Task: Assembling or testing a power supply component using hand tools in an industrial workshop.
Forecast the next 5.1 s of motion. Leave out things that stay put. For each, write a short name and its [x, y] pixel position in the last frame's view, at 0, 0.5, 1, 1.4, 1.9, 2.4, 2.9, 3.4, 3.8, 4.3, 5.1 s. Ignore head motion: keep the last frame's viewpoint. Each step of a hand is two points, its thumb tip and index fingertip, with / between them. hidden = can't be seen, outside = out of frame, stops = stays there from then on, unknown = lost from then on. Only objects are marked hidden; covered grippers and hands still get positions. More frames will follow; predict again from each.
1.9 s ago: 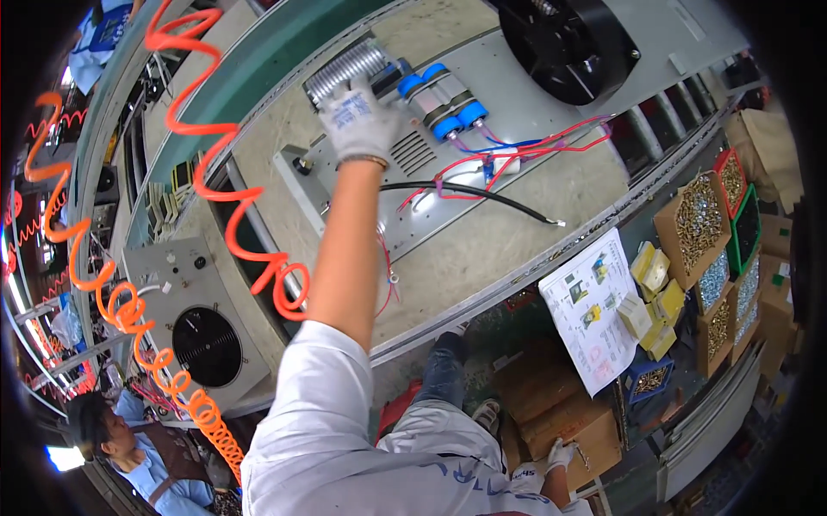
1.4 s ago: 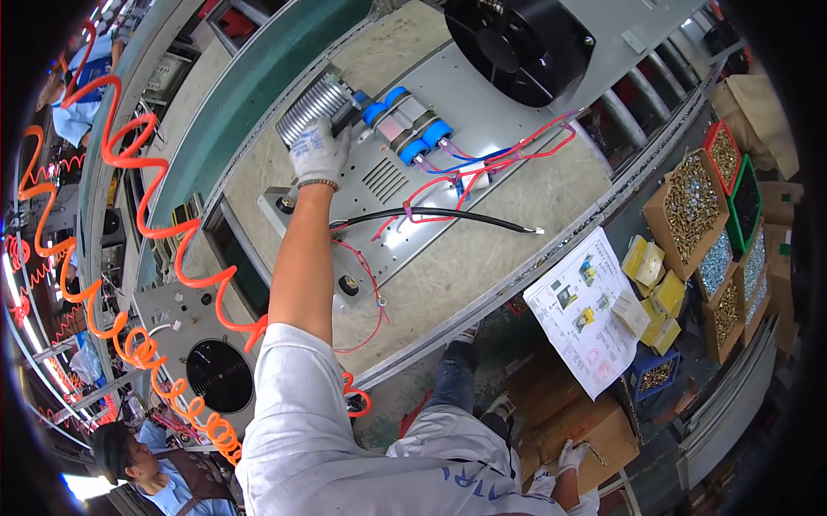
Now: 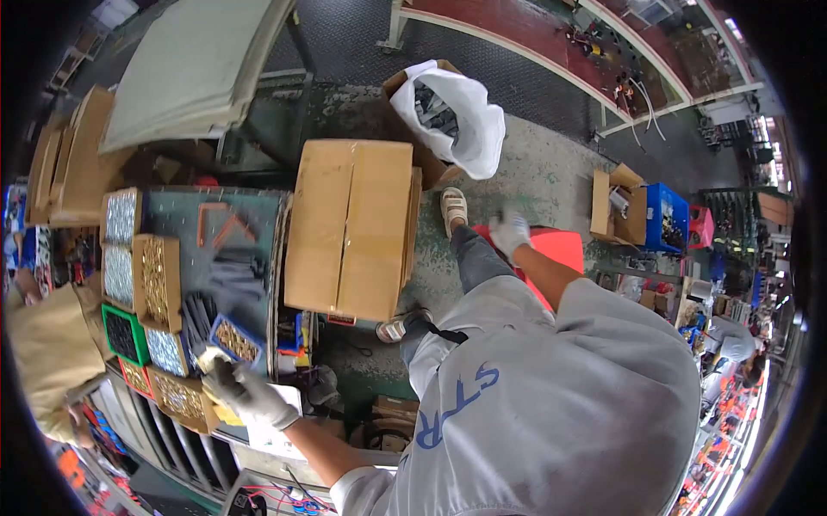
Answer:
open cardboard box of metal parts: [420, 129] [420, 129] [427, 130] [421, 137] [476, 123] [543, 143] [555, 144] stops
white plastic bag of brackets: [448, 119] [448, 119] [448, 119] [453, 113] [545, 113] [621, 127] [649, 139] [636, 164] [622, 160] [616, 180] [616, 180]
left hand: [238, 370]/[216, 367] [454, 171]/[431, 162] [421, 163]/[401, 149] [394, 140]/[391, 148] [493, 103]/[498, 113] [591, 123]/[591, 133] [626, 158]/[623, 160] [620, 148]/[611, 138] [604, 158]/[596, 157] [611, 246]/[606, 244] [614, 164]/[611, 156]
right hand: [489, 217]/[494, 212] [468, 179]/[469, 189] [459, 167]/[462, 178] [461, 178]/[460, 185] [527, 139]/[524, 140] [583, 159]/[585, 163] [609, 217]/[606, 221] [621, 231]/[616, 232] [636, 221]/[631, 220] [631, 230]/[625, 231] [644, 257]/[640, 257]

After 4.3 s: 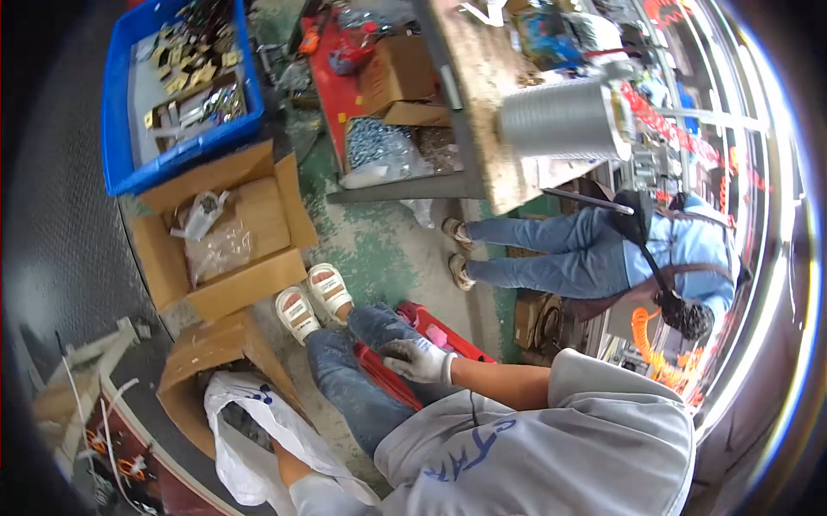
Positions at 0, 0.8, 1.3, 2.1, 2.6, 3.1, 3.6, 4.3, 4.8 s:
flat steel bracket: hidden hidden [273, 465] [659, 259] [648, 96] [563, 89] [535, 83] [522, 74] [531, 77]
finned aluminium cylinder: [563, 123] [563, 123] [563, 123] [563, 123] [563, 123] [563, 123] [563, 123] [563, 123] [547, 96]
left hand: [345, 258]/[340, 258] [262, 415]/[252, 421] [293, 468]/[286, 472] [563, 318]/[609, 154] [609, 139]/[588, 75] [582, 91]/[542, 58] [581, 93]/[536, 58] [569, 92]/[525, 59] [593, 115]/[543, 71]
right hand: [386, 360]/[380, 351] [452, 338]/[443, 332] [403, 367]/[394, 359] [720, 310]/[681, 305] [688, 127]/[675, 135] [606, 106]/[587, 99] [600, 106]/[584, 100] [597, 119]/[590, 100] [566, 133]/[571, 77]

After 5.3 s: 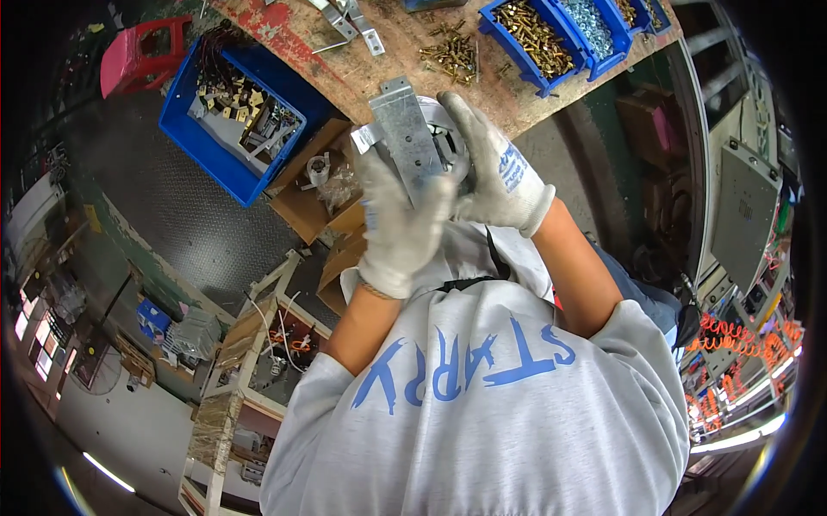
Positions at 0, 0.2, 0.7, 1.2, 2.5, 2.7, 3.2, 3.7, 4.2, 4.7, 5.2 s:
flat steel bracket: [411, 142] [411, 145] [417, 142] [424, 147] [421, 157] [421, 158] [418, 146] stops
finned aluminium cylinder: [433, 139] [418, 151] [409, 147] [407, 154] [409, 157] [418, 152] [417, 141] stops
left hand: [436, 176]/[372, 130] [404, 162]/[388, 130] [424, 157]/[397, 111] [408, 156]/[392, 109] [412, 168]/[383, 122] [412, 178]/[374, 128] [326, 223]/[309, 181] [280, 221]/[271, 185] [355, 172]/[420, 139] [498, 214]/[480, 168] [524, 292]/[520, 236]
right hand: [442, 204]/[447, 97] [439, 223]/[431, 97] [433, 221]/[435, 108] [446, 190]/[398, 99] [444, 211]/[404, 117] [482, 103]/[491, 33] [428, 60]/[424, 54] [434, 51]/[429, 45] [435, 266]/[405, 226] outside outside

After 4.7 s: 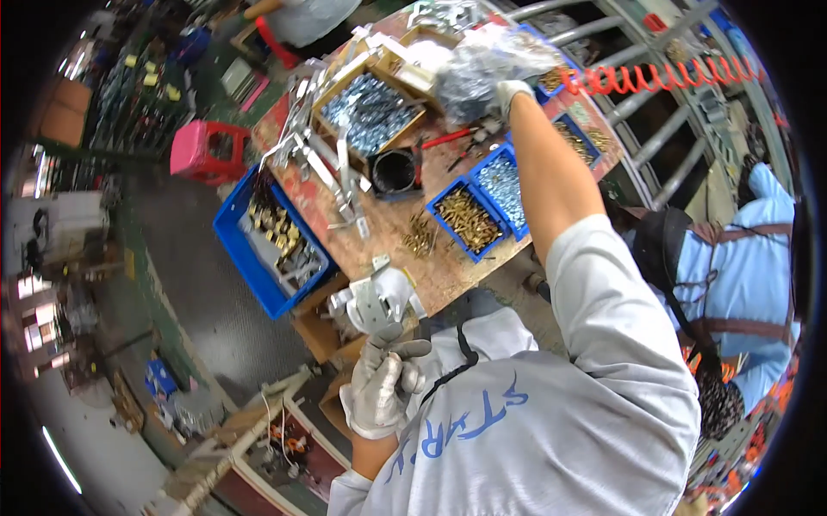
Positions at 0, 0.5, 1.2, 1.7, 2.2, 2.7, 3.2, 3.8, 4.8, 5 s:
finned aluminium cylinder: [381, 299] [381, 299] [381, 299] [381, 299] [381, 299] [381, 299] [389, 298] [397, 290] stops
pneumatic screwdriver: [494, 125] [528, 100] [632, 179] [467, 402] [423, 422] [349, 370] [353, 337] [322, 361] [387, 377] [402, 381]
brass screw: hidden [445, 374] [445, 346] [440, 359] [455, 370] [372, 318] [379, 300] [369, 307] stops
brass screw: hidden hidden hidden hidden hidden hidden hidden hidden [433, 368] [456, 354]
left hand: [390, 349]/[395, 324] [402, 391]/[411, 363] [421, 372]/[424, 355] [399, 400]/[390, 382] [404, 402]/[408, 389] [374, 324]/[330, 306] [389, 309]/[345, 282] [391, 309]/[345, 283] [375, 384]/[371, 359] [379, 389]/[378, 379]
right hand: [498, 101]/[501, 99] [520, 97]/[524, 90] [697, 147]/[629, 112] [515, 458]/[486, 351] [462, 489]/[433, 443] [391, 445]/[305, 370] [369, 365]/[319, 309] [337, 392]/[296, 336] [389, 414]/[365, 329] [413, 414]/[379, 342]

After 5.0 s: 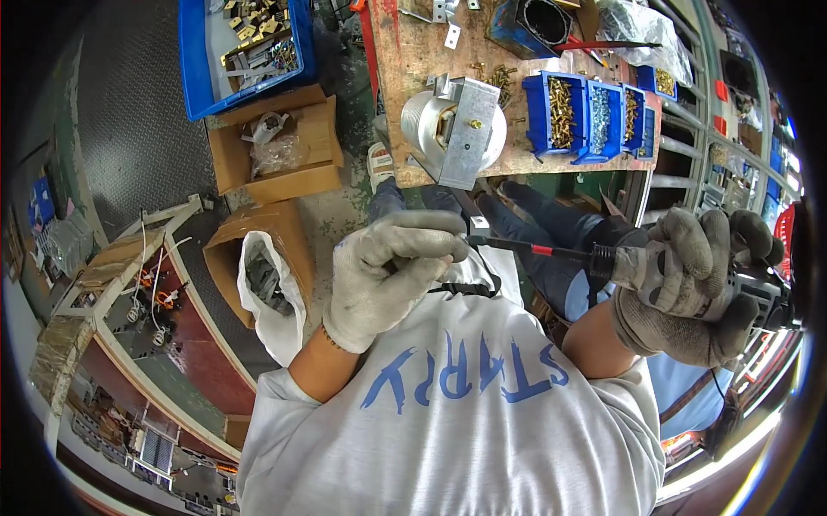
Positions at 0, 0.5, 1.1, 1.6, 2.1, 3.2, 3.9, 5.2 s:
flat steel bracket: [469, 134] [469, 134] [469, 134] [478, 135] [478, 136] [475, 132] [463, 127] [449, 124]
finned aluminium cylinder: [450, 126] [450, 126] [450, 126] [450, 126] [450, 126] [450, 126] [439, 129] [433, 131]
pneumatic screwdriver: [685, 277] [675, 300] [675, 278] [656, 225] [599, 281] [711, 260] [628, 102] [643, 88]
brass screw: [474, 124] [474, 124] [474, 124] [474, 124] [474, 124] [474, 124] [470, 128] [447, 135]
brass screw: [461, 239] [451, 262] [466, 209] [481, 152] [479, 153] [475, 149] [452, 149] [439, 156]
left hand: [443, 258]/[454, 242] [451, 276]/[446, 207] [460, 253]/[418, 160] [455, 190]/[432, 176] [456, 183]/[439, 180] [462, 187]/[441, 187] [470, 167]/[432, 117] [456, 151]/[414, 114]
right hand: [742, 324]/[766, 243] [729, 345]/[755, 261] [724, 355]/[754, 253] [701, 287]/[700, 154] [548, 369]/[596, 224] [740, 277]/[756, 176] [621, 96]/[642, 96] [560, 100]/[560, 85]

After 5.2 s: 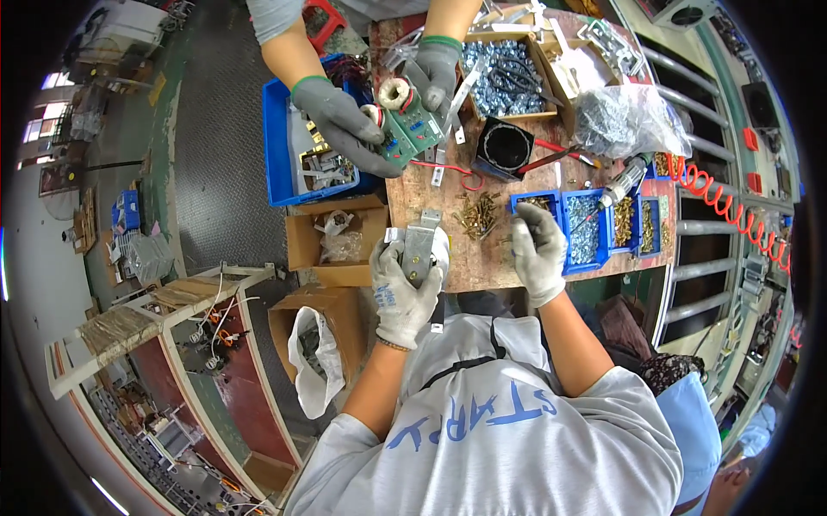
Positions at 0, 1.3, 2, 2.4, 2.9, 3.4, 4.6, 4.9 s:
flat steel bracket: [417, 253] [437, 213] stops
finned aluminium cylinder: [420, 254] [398, 236] hidden hidden hidden hidden hidden hidden
brass screw: [416, 261] [403, 241] hidden hidden hidden hidden hidden hidden
brass screw: [413, 275] [397, 253] hidden hidden hidden hidden hidden hidden
pair of green circuit boards with coils: [403, 126] [431, 178] [432, 272] [429, 273] [426, 277] [423, 274] [423, 270] [414, 263]
left hand: [432, 271]/[398, 245] [378, 242]/[364, 206] [395, 251]/[399, 174] [398, 241]/[402, 177] [400, 246]/[399, 185] [392, 242]/[398, 185] [390, 232]/[390, 181] [378, 228]/[384, 180]
right hand: [515, 223]/[517, 209] [441, 188]/[446, 192] [475, 292]/[484, 289] [480, 288]/[477, 290] [489, 289]/[476, 284] [491, 285]/[474, 284] [484, 266]/[471, 274] [478, 256]/[459, 263]

